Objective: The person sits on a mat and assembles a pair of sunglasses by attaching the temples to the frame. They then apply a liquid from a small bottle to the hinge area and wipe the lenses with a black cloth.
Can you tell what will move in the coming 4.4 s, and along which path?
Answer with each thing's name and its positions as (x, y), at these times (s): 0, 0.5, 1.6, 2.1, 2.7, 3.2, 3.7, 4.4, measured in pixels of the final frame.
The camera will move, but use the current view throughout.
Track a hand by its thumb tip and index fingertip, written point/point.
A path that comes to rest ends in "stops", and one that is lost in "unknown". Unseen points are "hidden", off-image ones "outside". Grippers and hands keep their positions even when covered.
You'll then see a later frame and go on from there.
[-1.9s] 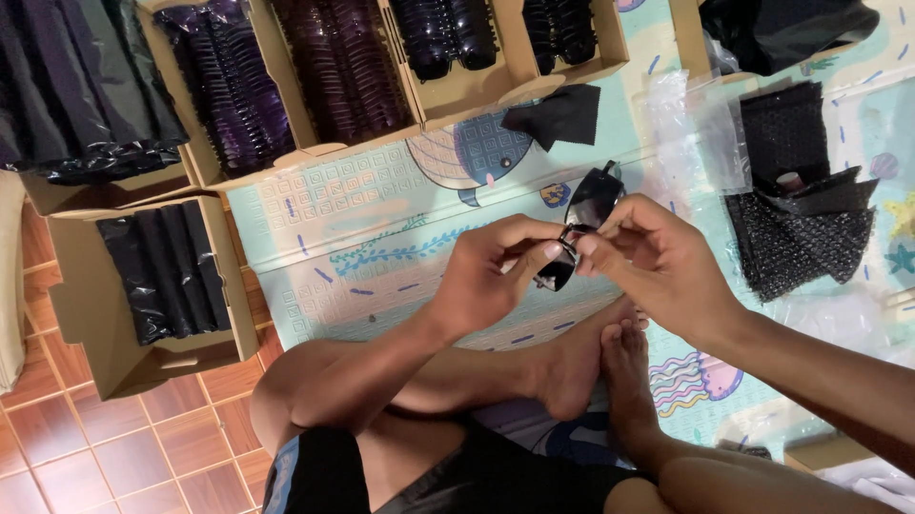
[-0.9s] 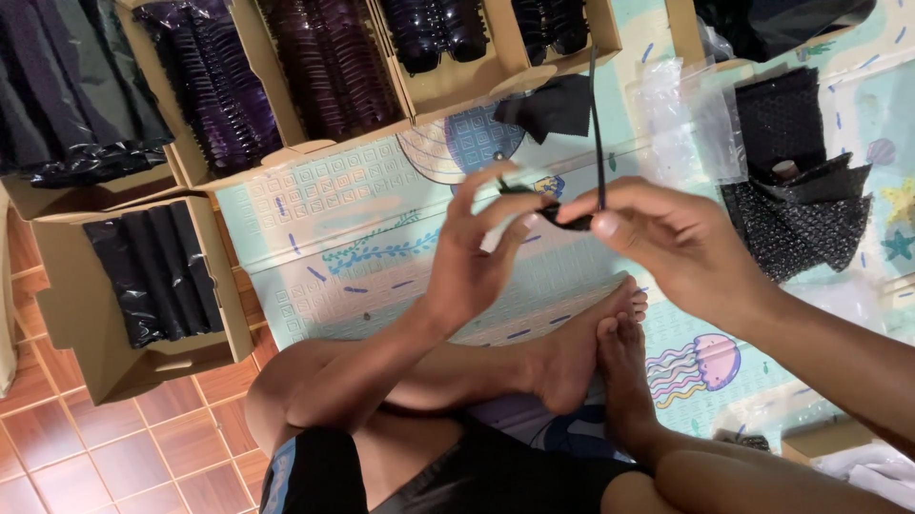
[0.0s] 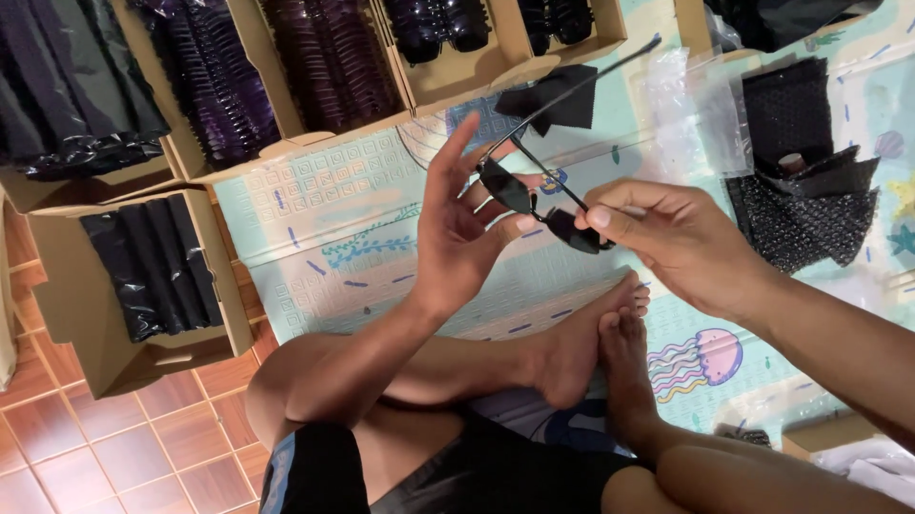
black sunglasses: (540, 211) (495, 178) (565, 262) (527, 242) (591, 248) (604, 237) (596, 234) (564, 233)
small purple spray bottle with white cap: (791, 161) (791, 161) (791, 161) (791, 161) (791, 161) (791, 161) (790, 156) (766, 210)
left hand: (534, 223)/(473, 124) (487, 182)/(477, 150) (558, 257)/(587, 200) (528, 240)/(558, 197) (598, 252)/(585, 240) (612, 238)/(604, 231) (603, 234)/(597, 228) (568, 233)/(560, 225)
right hand: (595, 217)/(580, 225) (607, 196)/(585, 195) (647, 155)/(618, 164) (605, 291)/(601, 296) (714, 275)/(712, 275) (853, 149)/(832, 134) (781, 168)/(798, 155) (782, 206)/(754, 220)

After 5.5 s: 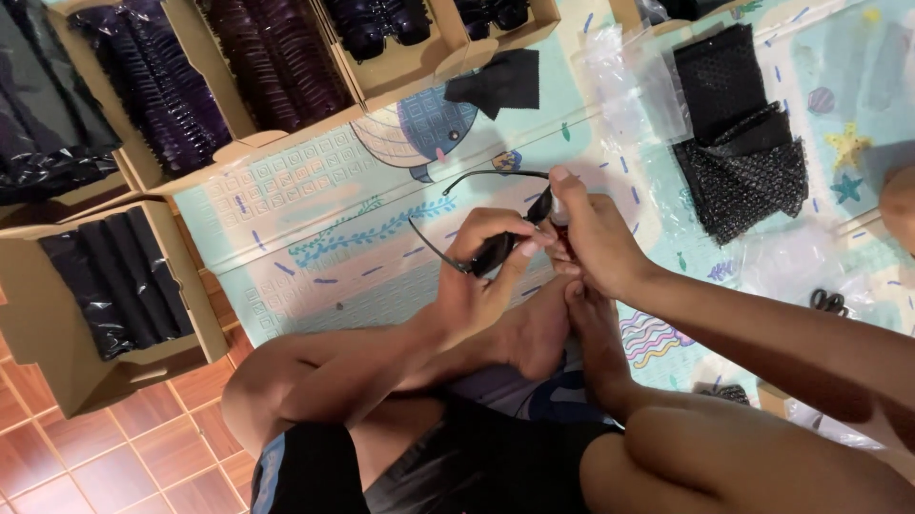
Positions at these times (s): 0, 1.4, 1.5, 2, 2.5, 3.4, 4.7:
black sunglasses: (515, 233) (527, 237) (525, 237) (518, 222) (529, 248) (509, 214) (513, 220)
small purple spray bottle with white cap: (559, 214) (579, 185) (578, 182) (582, 193) (557, 236) (577, 226) hidden
left hand: (529, 238)/(525, 224) (535, 245)/(535, 177) (527, 239)/(530, 180) (524, 230)/(516, 170) (535, 243)/(532, 195) (509, 217)/(493, 163) (509, 215)/(495, 166)
right hand: (549, 167)/(546, 240) (538, 211)/(561, 219) (543, 207)/(555, 210) (592, 126)/(568, 211) (534, 205)/(559, 253) (565, 180)/(568, 240) (533, 241)/(553, 277)

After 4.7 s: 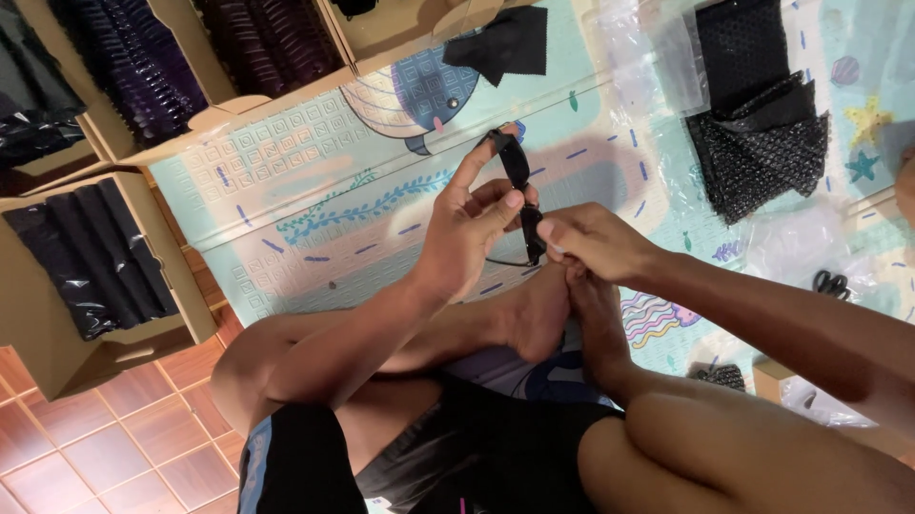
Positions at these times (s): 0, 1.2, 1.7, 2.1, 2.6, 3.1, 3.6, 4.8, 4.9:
black sunglasses: (523, 197) (488, 163) (498, 208) (517, 225) (519, 225) (530, 241) (543, 257) (538, 247) (539, 250)
small purple spray bottle with white cap: hidden (585, 185) (556, 217) (571, 203) (570, 203) (569, 213) (557, 221) stops
left hand: (521, 192)/(504, 137) (496, 167)/(489, 164) (494, 202)/(497, 196) (510, 216)/(519, 216) (510, 226)/(526, 221) (509, 242)/(533, 233) (521, 257)/(548, 249) (520, 238)/(536, 236) (522, 241)/(541, 239)
right hand: (541, 220)/(561, 258) (549, 190)/(569, 168) (561, 185)/(533, 214) (591, 146)/(554, 210) (596, 147)/(546, 211) (589, 161)/(560, 237) (555, 184)/(559, 230) (552, 195)/(557, 241) (552, 184)/(557, 240)

